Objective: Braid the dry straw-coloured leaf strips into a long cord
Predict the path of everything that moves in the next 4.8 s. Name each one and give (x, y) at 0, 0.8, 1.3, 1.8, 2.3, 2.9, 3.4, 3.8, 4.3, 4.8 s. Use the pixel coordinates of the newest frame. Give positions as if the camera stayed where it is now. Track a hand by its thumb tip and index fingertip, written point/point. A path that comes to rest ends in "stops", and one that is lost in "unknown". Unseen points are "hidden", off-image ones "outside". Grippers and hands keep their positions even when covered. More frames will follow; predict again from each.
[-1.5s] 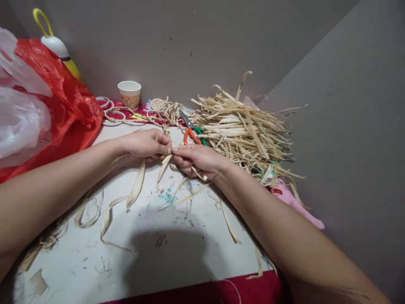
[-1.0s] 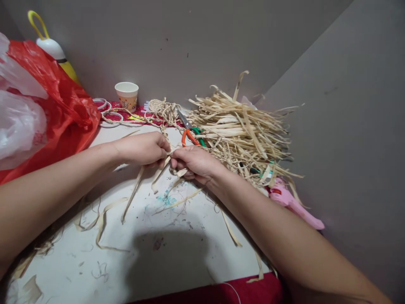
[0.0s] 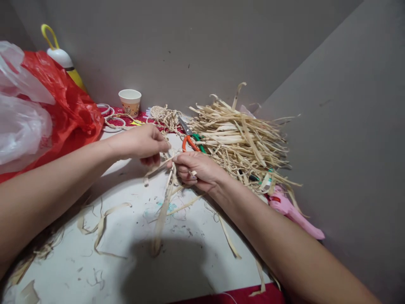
left hand: (170, 157)/(166, 162) (171, 160)/(166, 166) (174, 163)/(167, 166) (174, 163)/(165, 165) (177, 160)/(166, 160) (174, 160)/(167, 161) (176, 165)/(170, 169) (171, 161)/(163, 167) (172, 174)/(172, 178) (179, 195)/(176, 201)
right hand: (172, 162)/(173, 166) (171, 163)/(172, 170) (172, 165)/(179, 173) (170, 177)/(171, 186) (173, 187)/(184, 200) (173, 154)/(176, 165) (170, 159)/(181, 168) (172, 164)/(179, 170) (173, 163)/(186, 164) (171, 165)/(183, 166)

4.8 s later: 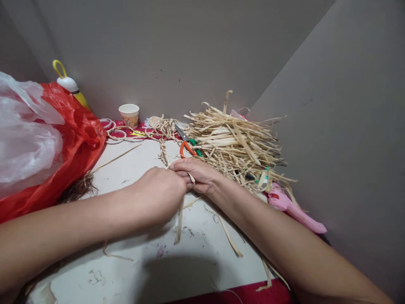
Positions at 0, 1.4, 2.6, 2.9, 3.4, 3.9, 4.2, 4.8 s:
left hand: (178, 197)/(175, 202) (173, 172)/(167, 173) (176, 163)/(166, 165) (175, 168)/(171, 172) (176, 170)/(171, 174) (177, 171)/(170, 174) (177, 170)/(171, 174) (174, 169)/(172, 170)
right hand: (170, 170)/(180, 170) (168, 174)/(173, 178) (172, 184)/(178, 197) (211, 120)/(209, 132) (193, 65)/(205, 78) (213, 199)/(230, 197) (218, 184)/(223, 188) (147, 15)/(147, 44)

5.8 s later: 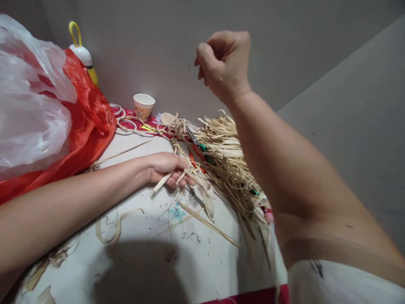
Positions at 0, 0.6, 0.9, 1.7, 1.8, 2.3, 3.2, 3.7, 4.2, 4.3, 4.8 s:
straw-coloured braided cord with loose ends: (188, 169) (186, 161) (188, 160) (194, 163) (195, 164) (193, 168) stops
long narrow dry leaf strip: (208, 224) (218, 229) (246, 234) (205, 209) (193, 199) (149, 186) (148, 185) (146, 185) (143, 186) (145, 187) (146, 185)
curved pale dry leaf strip: (244, 114) (244, 114) (244, 114) (244, 114) (244, 114) (244, 114) (244, 114) (245, 112) (291, 100) (264, 137) (225, 191)
left hand: (189, 171)/(187, 168) (187, 163)/(181, 161) (189, 163)/(185, 165) (194, 165)/(191, 166) (194, 166)/(192, 166) (193, 171)/(187, 170) (194, 171)/(184, 171) stops
right hand: (208, 45)/(207, 66) (220, 229)/(225, 239) (229, 197)/(225, 203) (188, 193)/(189, 201) (183, 195)/(179, 206) (204, 201)/(197, 216) (250, 195)/(248, 197) (248, 111)/(249, 109) (284, 127)/(271, 119) (273, 158)/(254, 152) (236, 170)/(234, 176)

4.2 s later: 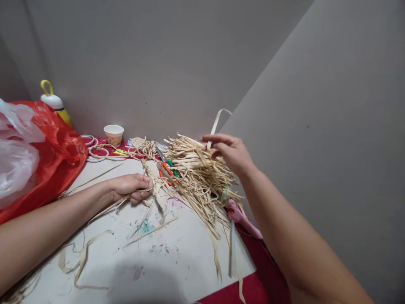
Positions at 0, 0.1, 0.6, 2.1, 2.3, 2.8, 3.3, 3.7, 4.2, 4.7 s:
curved pale dry leaf strip: (214, 128) (205, 154) (186, 202) (181, 222) (182, 222) (172, 212) (175, 214) (172, 218) (175, 215) (171, 212)
left hand: (156, 188)/(147, 189) (156, 188)/(147, 190) (157, 188)/(148, 190) (157, 190)/(152, 192) (157, 190)/(151, 192) (158, 190)/(153, 192) (159, 189)/(155, 193) (161, 189)/(157, 194) (161, 191)/(155, 194) (157, 185)/(153, 190)
right hand: (213, 146)/(204, 141) (211, 169)/(199, 166) (189, 182)/(190, 187) (162, 193)/(161, 195) (163, 195)/(165, 199) (159, 190)/(163, 199) (156, 192)/(161, 199) (158, 191)/(157, 200) (156, 191)/(157, 198) (155, 188)/(163, 195)

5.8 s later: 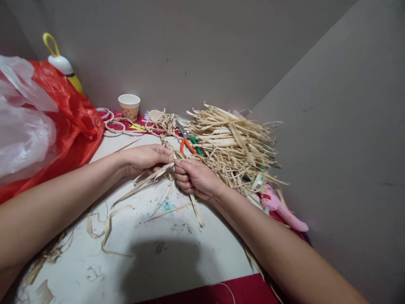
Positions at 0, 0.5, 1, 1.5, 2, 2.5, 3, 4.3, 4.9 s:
straw-coloured braided cord with loose ends: (173, 161) (177, 159) (178, 161) (179, 161) (176, 165) (176, 169) (175, 165) stops
long narrow dry leaf strip: (134, 190) (139, 192) (143, 192) hidden hidden hidden hidden hidden hidden
curved pale dry leaf strip: (193, 201) (201, 201) (201, 203) (198, 209) (195, 214) (192, 216) (194, 212) (201, 207) (201, 200)
left hand: (179, 163)/(171, 166) (183, 160)/(174, 164) (177, 163)/(169, 169) (173, 176)/(167, 175) (170, 182)/(168, 178) (169, 191)/(169, 190) (174, 161)/(175, 165) (176, 169)/(173, 176) (174, 170)/(170, 176)
right hand: (173, 161)/(186, 173) (177, 159)/(187, 171) (176, 166)/(186, 175) (177, 167)/(189, 171) (176, 167)/(185, 175) (175, 169)/(176, 173) (177, 166)/(183, 170) (174, 165)/(183, 176) (174, 171)/(181, 176)

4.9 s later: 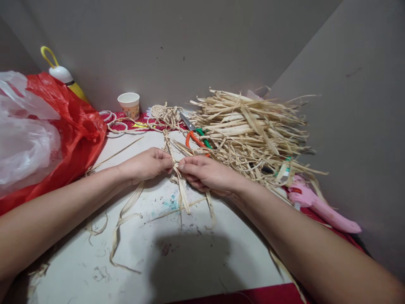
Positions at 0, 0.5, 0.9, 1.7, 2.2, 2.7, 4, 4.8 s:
curved pale dry leaf strip: (208, 198) (206, 198) (204, 217) hidden hidden hidden hidden hidden
left hand: (176, 167)/(172, 174) (177, 167)/(174, 177) (178, 169)/(170, 178) (179, 157)/(176, 165) (184, 166)/(178, 171) (172, 168)/(171, 177) unknown
right hand: (177, 168)/(185, 173) (178, 171)/(181, 175) (175, 180)/(170, 187) (182, 151)/(184, 161) (173, 161)/(187, 173) (177, 170)/(183, 179) (175, 168)/(181, 175) (175, 163)/(180, 174)

